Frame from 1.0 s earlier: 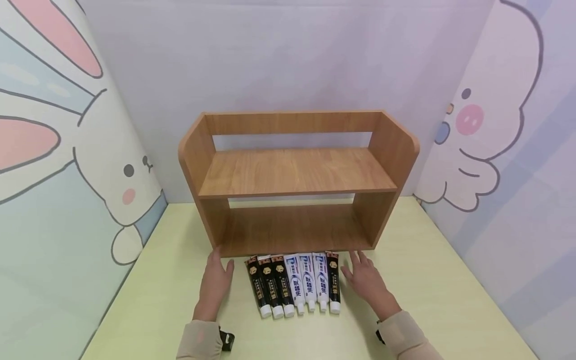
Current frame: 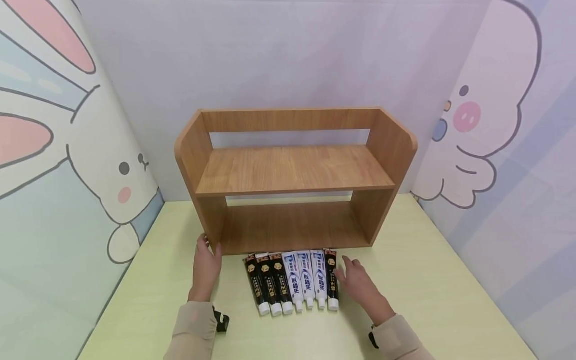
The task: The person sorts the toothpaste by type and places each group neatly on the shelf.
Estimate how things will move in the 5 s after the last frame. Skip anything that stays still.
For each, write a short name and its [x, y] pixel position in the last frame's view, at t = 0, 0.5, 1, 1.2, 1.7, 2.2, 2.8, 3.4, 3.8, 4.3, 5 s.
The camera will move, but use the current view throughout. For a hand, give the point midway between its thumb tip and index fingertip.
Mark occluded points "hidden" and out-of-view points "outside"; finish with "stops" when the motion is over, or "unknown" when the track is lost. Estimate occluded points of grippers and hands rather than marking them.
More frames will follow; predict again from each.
black toothpaste tube: [332, 279] [332, 279] [332, 279] [331, 279] [332, 280] [333, 280] [335, 279] [339, 277] [341, 273] [346, 263] [349, 253]
right hand: [343, 267] [340, 272] [337, 275] [336, 276] [334, 281] [335, 281] [340, 283] [344, 280] [347, 276] [351, 265] [352, 255]

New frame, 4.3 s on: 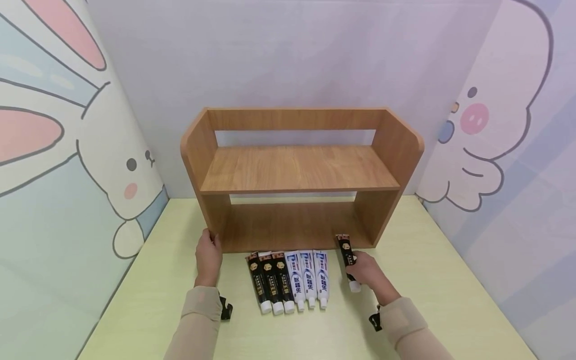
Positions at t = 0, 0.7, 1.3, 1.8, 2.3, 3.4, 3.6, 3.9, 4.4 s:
black toothpaste tube: [348, 263] [352, 253] [352, 245] [351, 240] [351, 237] [349, 231] stops
right hand: [353, 266] [355, 256] [356, 248] [354, 242] [355, 239] stops

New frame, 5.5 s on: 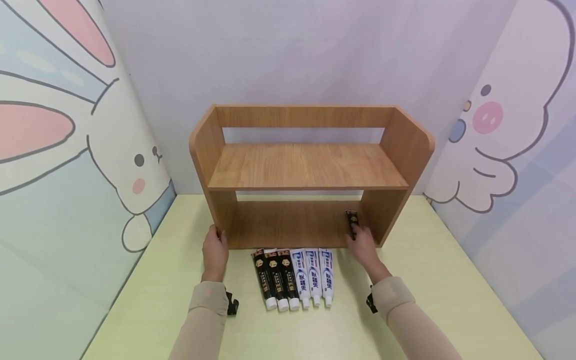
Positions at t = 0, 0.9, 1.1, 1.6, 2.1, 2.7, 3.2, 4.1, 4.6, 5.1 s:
right hand: [352, 233] [346, 243] [345, 247] [341, 256] [338, 263] [336, 272] [329, 283] [330, 283] stops

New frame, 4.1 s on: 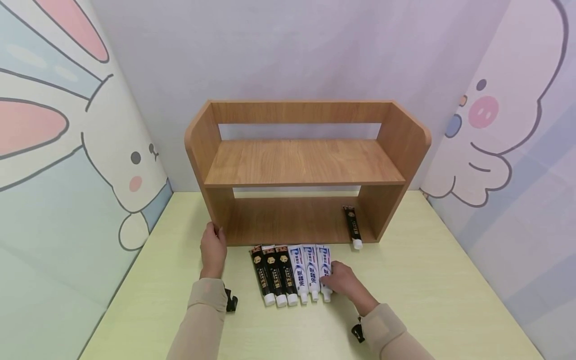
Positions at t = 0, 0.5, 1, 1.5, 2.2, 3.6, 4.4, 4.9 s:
white and blue toothpaste tube: [325, 272] [325, 272] [327, 272] [328, 270] [331, 264] [337, 249] [341, 241] [344, 235]
right hand: [328, 279] [330, 278] [331, 278] [333, 275] [335, 268] [340, 254] [345, 245] [349, 241]

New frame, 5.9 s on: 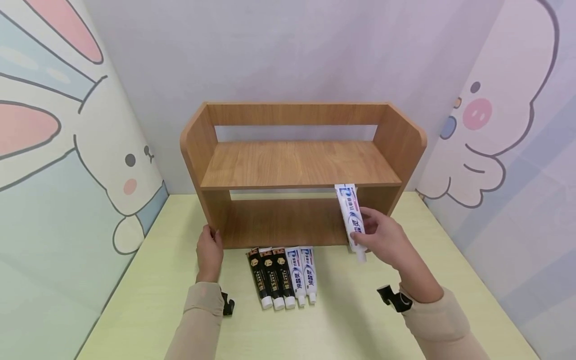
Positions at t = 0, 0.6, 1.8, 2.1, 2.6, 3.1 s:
white and blue toothpaste tube: [353, 219] [359, 205] [366, 181] [364, 174] [361, 170] [359, 168]
right hand: [357, 224] [364, 207] [370, 182] [367, 175] [364, 171] [363, 169]

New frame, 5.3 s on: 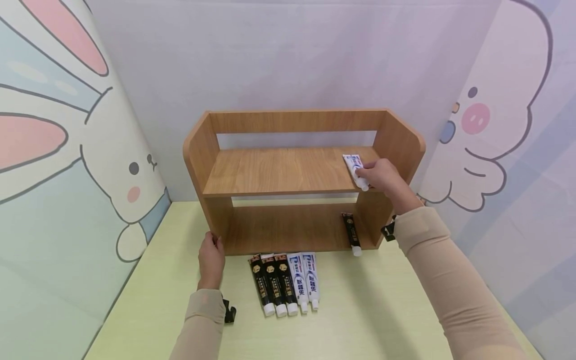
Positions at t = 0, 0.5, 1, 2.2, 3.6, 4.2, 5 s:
right hand: [363, 170] [363, 170] [367, 165] [374, 171] [368, 208] [358, 224] [343, 246]

